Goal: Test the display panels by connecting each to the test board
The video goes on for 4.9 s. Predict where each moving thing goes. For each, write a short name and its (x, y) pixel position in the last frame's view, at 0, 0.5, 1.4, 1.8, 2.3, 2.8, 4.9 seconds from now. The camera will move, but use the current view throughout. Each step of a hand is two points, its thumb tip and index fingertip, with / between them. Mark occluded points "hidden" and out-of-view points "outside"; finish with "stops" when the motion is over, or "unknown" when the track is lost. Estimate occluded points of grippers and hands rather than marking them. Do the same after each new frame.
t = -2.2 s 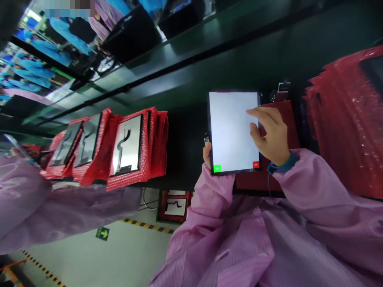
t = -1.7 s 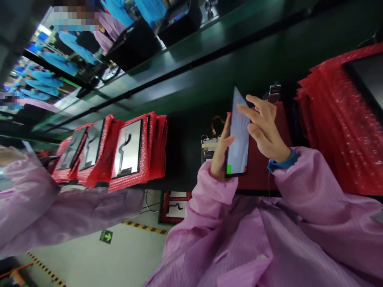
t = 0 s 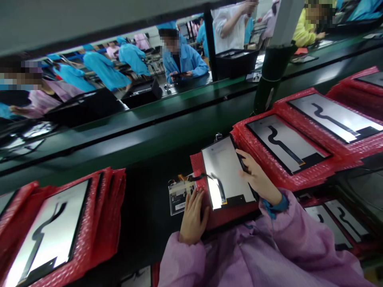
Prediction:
display panel with flex cable: (227, 173) (219, 175) (214, 173) (216, 173) (214, 176) (215, 175) (53, 229)
red bubble wrap sleeve: (226, 185) (226, 185) (226, 185) (226, 185) (226, 185) (216, 181) (57, 237)
orange test board ribbon cable: (184, 177) (184, 177) (194, 173) (194, 173) (180, 165) stops
left hand: (205, 205)/(204, 190) (208, 205)/(207, 191) (194, 175)/(195, 180) (194, 174)/(195, 180) (188, 189)/(177, 178) (221, 207)/(216, 195) (19, 281)/outside
right hand: (238, 171)/(234, 151) (228, 173)/(225, 159) (199, 177)/(197, 178) (197, 176)/(198, 178) (210, 151)/(206, 151) (210, 149)/(208, 150) (216, 145)/(219, 129)

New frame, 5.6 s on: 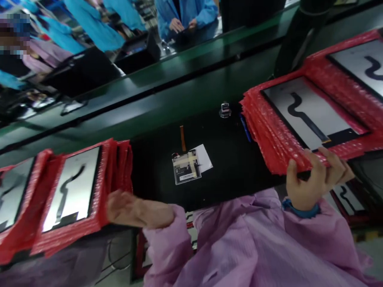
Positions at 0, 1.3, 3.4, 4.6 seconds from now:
display panel with flex cable: (311, 116) (234, 161) stops
red bubble wrap sleeve: (310, 124) (231, 166) (229, 164) (229, 164)
blue pen: (245, 128) hidden (278, 184) (356, 132)
right hand: (291, 162)/(301, 152) (269, 178)/(265, 162) (252, 176)/(256, 175) (360, 125)/(353, 129)

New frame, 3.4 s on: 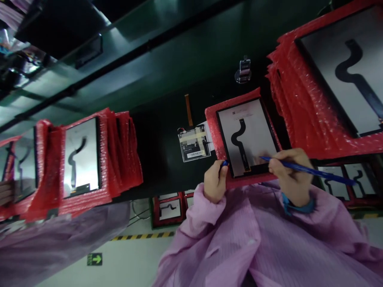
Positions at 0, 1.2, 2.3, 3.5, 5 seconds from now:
display panel with flex cable: (248, 138) (248, 138) (248, 138) (245, 138) (244, 122)
red bubble wrap sleeve: (244, 142) (244, 142) (244, 142) (242, 141) (239, 125)
blue pen: (306, 170) outside (344, 168) (271, 109) (271, 109)
blue pen cap: (224, 163) (227, 162) (254, 181) hidden hidden
orange test board ribbon cable: (189, 110) (189, 110) (189, 110) (189, 110) (175, 99)
left hand: (225, 166)/(227, 168) (227, 165)/(227, 160) (253, 184)/(259, 176) (247, 178)/(236, 154) (185, 106)/(171, 99)
right hand: (274, 158)/(278, 157) outside (325, 163)/(304, 178) (263, 143)/(271, 121) (230, 127)/(223, 106)

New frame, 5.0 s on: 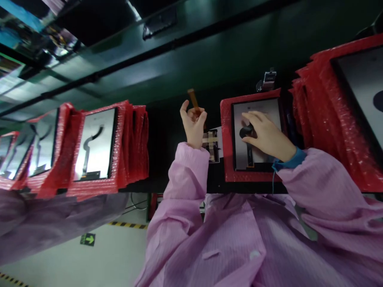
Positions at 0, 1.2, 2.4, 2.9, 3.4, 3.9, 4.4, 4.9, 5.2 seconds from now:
orange test board ribbon cable: (194, 102) (226, 132) (226, 132) (226, 133) (227, 133) (226, 133) (217, 132) (214, 130) (214, 130)
left hand: (202, 110)/(189, 100) (225, 131)/(224, 137) (226, 132)/(224, 139) (227, 131)/(224, 138) (229, 133)/(225, 140) (229, 135)/(227, 138) (208, 133)/(213, 130) (218, 159)/(217, 149) (219, 159)/(219, 149)
right hand: (244, 136)/(240, 115) (234, 133)/(235, 140) (233, 134)/(232, 139) (232, 135)/(231, 139) (230, 137)/(229, 139) (229, 138)/(229, 140) (229, 136)/(230, 135) (248, 118)/(242, 117) (261, 125)/(256, 121)

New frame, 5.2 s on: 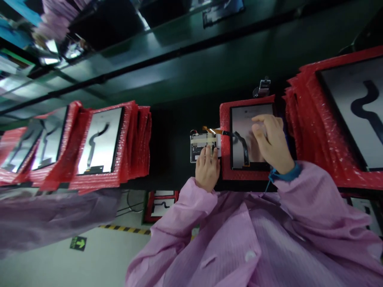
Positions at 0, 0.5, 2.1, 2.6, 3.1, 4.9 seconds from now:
display panel with flex cable: (253, 136) (255, 136) (227, 129) stops
left hand: (217, 159)/(217, 148) (238, 165)/(237, 152) (198, 136)/(218, 130) (201, 142)/(211, 131) (200, 143)/(214, 130) (197, 143)/(211, 132)
right hand: (255, 126)/(251, 123) (267, 160)/(274, 152) (238, 159)/(249, 130) unknown

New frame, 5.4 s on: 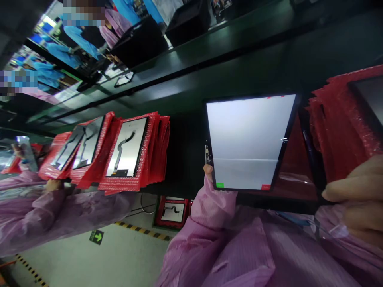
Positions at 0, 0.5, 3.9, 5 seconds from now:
display panel with flex cable: (248, 143) (241, 140) (243, 141) (267, 149)
left hand: (212, 163)/(221, 148) (214, 153)/(227, 140) (208, 152)/(229, 142) (253, 151)/(261, 136)

